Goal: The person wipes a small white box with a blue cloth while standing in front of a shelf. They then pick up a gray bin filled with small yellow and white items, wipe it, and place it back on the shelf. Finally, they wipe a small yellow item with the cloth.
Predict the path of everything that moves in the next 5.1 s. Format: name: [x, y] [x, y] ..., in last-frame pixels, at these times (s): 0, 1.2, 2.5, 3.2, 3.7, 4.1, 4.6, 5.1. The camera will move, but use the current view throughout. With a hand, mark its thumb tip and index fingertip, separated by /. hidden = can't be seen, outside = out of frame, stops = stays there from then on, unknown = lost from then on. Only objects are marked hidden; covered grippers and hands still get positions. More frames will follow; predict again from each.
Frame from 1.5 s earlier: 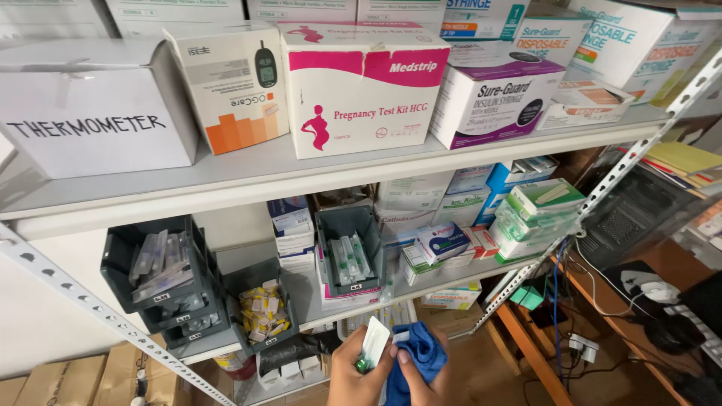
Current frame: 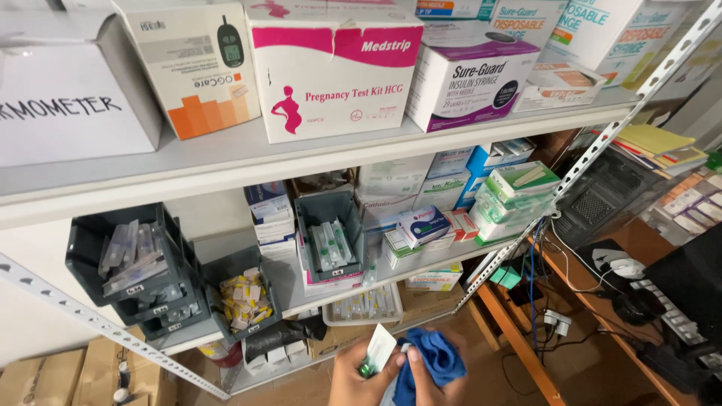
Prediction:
blue cloth: [431, 361] [434, 332] [454, 351] [463, 343] [421, 366] [429, 359] [435, 337] [421, 352]
bunch of sealed syringe packets: [377, 351] [351, 311] [390, 319] [403, 324] [359, 297] [373, 285] [376, 301] [361, 273]
single sealed syringe packet: [390, 388] [384, 357] [418, 366] [423, 372] [397, 327] [412, 317] [409, 337] [402, 309]
left hand: [403, 359]/[393, 350] [385, 320]/[378, 322] [424, 331]/[413, 333] [434, 338]/[422, 341] [394, 293]/[390, 303] [409, 282]/[408, 293] [410, 300]/[405, 313] [396, 272]/[393, 284]
right hand: [412, 350]/[432, 331] [430, 327]/[436, 305] [429, 344]/[440, 328] [441, 335]/[458, 317] [396, 363]/[414, 340] [408, 355]/[426, 336] [413, 331]/[430, 311] [401, 354]/[411, 331]

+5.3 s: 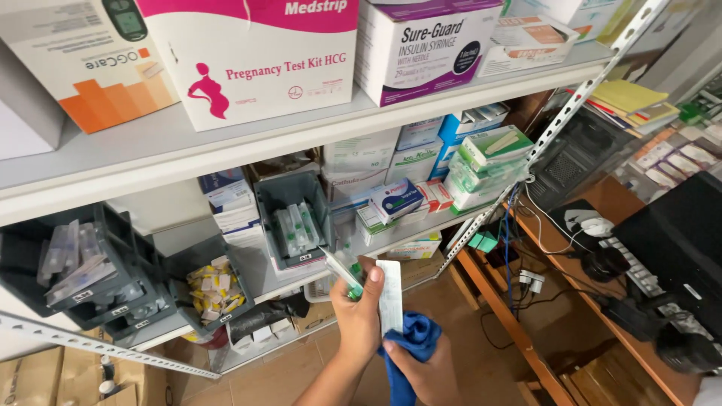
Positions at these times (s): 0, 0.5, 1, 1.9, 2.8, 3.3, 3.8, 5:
blue cloth: [412, 342] [444, 322] [439, 309] [399, 326] [423, 326] [419, 293] [442, 304] [434, 303]
bunch of sealed syringe packets: [343, 274] [375, 257] [362, 290] [372, 292] [392, 289] [373, 274] [399, 272] [326, 268]
single sealed syringe packet: [390, 302] [411, 293] [407, 286] [403, 281] [428, 288] [396, 279] [418, 287] [397, 268]
left hand: [378, 270]/[378, 280] [394, 283]/[388, 283] [377, 303]/[368, 302] [378, 308]/[367, 302] [403, 306]/[393, 304] [386, 290]/[376, 290] [410, 290]/[401, 294] [354, 274]/[353, 276]
right hand: [388, 344]/[395, 325] [433, 316]/[451, 299] [424, 305]/[444, 278] [392, 315]/[393, 295] [415, 319]/[420, 299] [417, 292]/[415, 267] [436, 304]/[439, 280] [448, 294]/[445, 269]

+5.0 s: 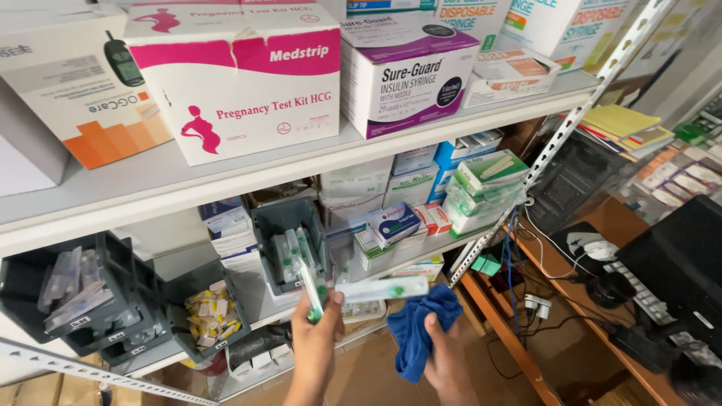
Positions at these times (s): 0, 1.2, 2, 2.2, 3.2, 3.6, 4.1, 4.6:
blue cloth: [420, 325] [346, 353] [353, 404] outside [324, 404] [311, 373] outside [261, 398]
bunch of sealed syringe packets: [311, 290] [308, 333] [295, 335] [300, 334] [265, 351] [278, 365] [219, 372] [177, 396]
single sealed syringe packet: [381, 290] hidden [324, 340] [327, 342] [287, 363] [299, 400] [250, 377] [218, 396]
left hand: [339, 296]/[338, 298] [330, 344]/[327, 322] [321, 332]/[313, 315] [326, 335]/[317, 317] [285, 357]/[284, 359] [298, 373]/[294, 364] [242, 372]/[240, 366] [211, 391]/[199, 374]
right hand: [433, 316]/[432, 290] [337, 347]/[347, 318] [334, 401]/[345, 374] [335, 404]/[344, 379] outside/[311, 400] [288, 368]/[294, 348] outside [251, 396]/[247, 362]

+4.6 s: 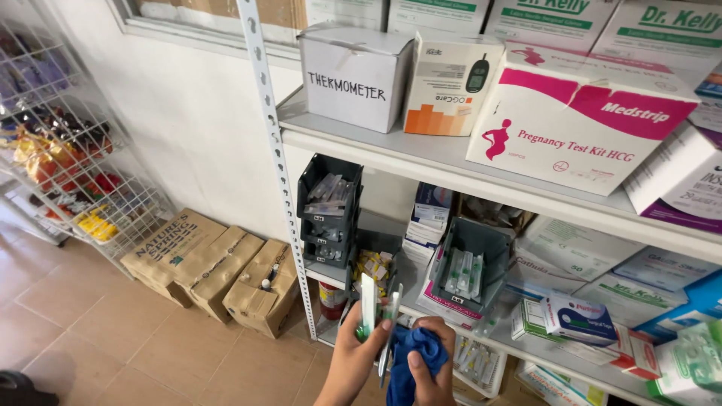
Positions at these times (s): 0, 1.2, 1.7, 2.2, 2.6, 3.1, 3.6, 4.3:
blue cloth: [414, 358] [412, 364] [482, 399] outside outside outside outside outside
bunch of sealed syringe packets: [368, 307] [384, 323] [485, 358] [500, 356] outside outside outside outside
single sealed syringe packet: [389, 329] [404, 327] [454, 359] [503, 390] outside outside outside outside
left hand: [389, 322]/[386, 305] [397, 341]/[403, 321] [481, 374]/[482, 365] [512, 379]/[515, 361] outside outside outside outside
right hand: [409, 350]/[419, 324] [403, 352]/[418, 336] [470, 387]/[486, 374] outside outside outside outside outside

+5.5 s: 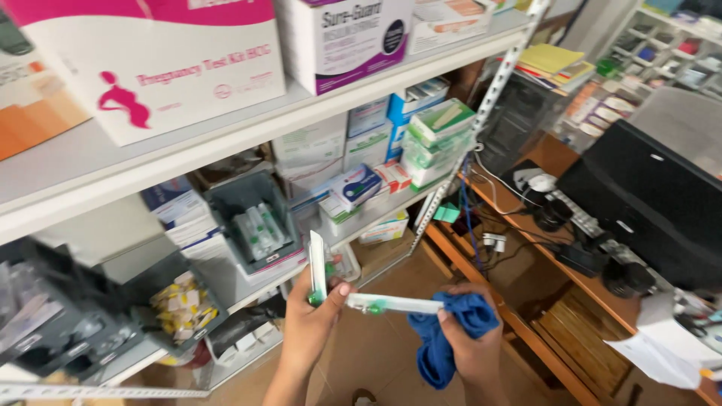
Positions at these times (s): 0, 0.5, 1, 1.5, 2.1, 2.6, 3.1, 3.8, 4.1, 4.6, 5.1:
blue cloth: [451, 330] [414, 289] [295, 333] [273, 354] [326, 294] [297, 334] [303, 338] [305, 382] [307, 386] [297, 392] outside
bunch of sealed syringe packets: [317, 268] [276, 291] [248, 329] [205, 347] [179, 323] [243, 287] [250, 314] [265, 403] outside [282, 394] outside
single sealed syringe packet: [393, 304] [343, 283] [279, 282] [260, 299] [246, 288] [238, 347] [232, 391] [232, 391] [232, 391] [285, 381] outside
left hand: [348, 286]/[339, 260] [306, 292]/[285, 278] [271, 319]/[246, 312] [237, 331]/[213, 324] [210, 313]/[198, 307] [263, 294]/[254, 285] [253, 325]/[262, 321] outside outside [289, 394]/[285, 400] outside
right hand: [441, 312]/[453, 293] [401, 277]/[413, 261] [284, 324]/[281, 307] [258, 348]/[253, 330] [307, 280]/[303, 257] [271, 332]/[254, 294] [283, 324]/[285, 314] [284, 381]/[290, 372] [292, 381]/[291, 372] [287, 386]/[290, 379] outside/[320, 405]

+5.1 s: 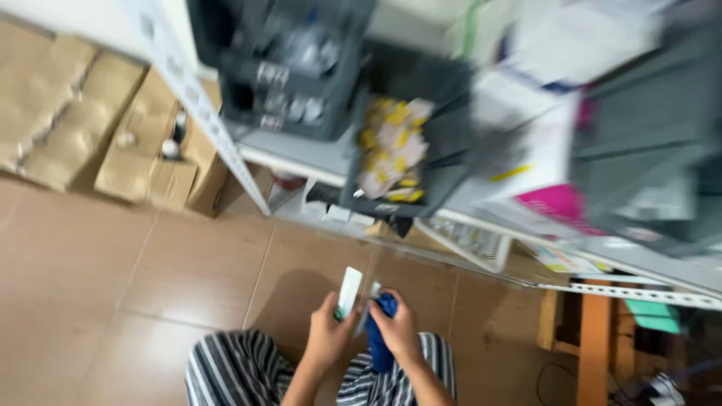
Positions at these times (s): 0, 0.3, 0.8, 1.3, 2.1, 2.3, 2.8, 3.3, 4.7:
blue cloth: [381, 333] [462, 377] outside outside outside outside outside outside outside
bunch of sealed syringe packets: [347, 293] [436, 343] [624, 142] outside outside outside outside outside hidden
single sealed syringe packet: [368, 307] [461, 317] hidden hidden hidden hidden hidden hidden hidden
left hand: [357, 310]/[347, 299] [455, 383]/[435, 344] [617, 183]/[596, 142] outside outside outside outside unknown
right hand: [372, 305]/[380, 297] [452, 341]/[458, 325] outside outside outside outside outside outside outside

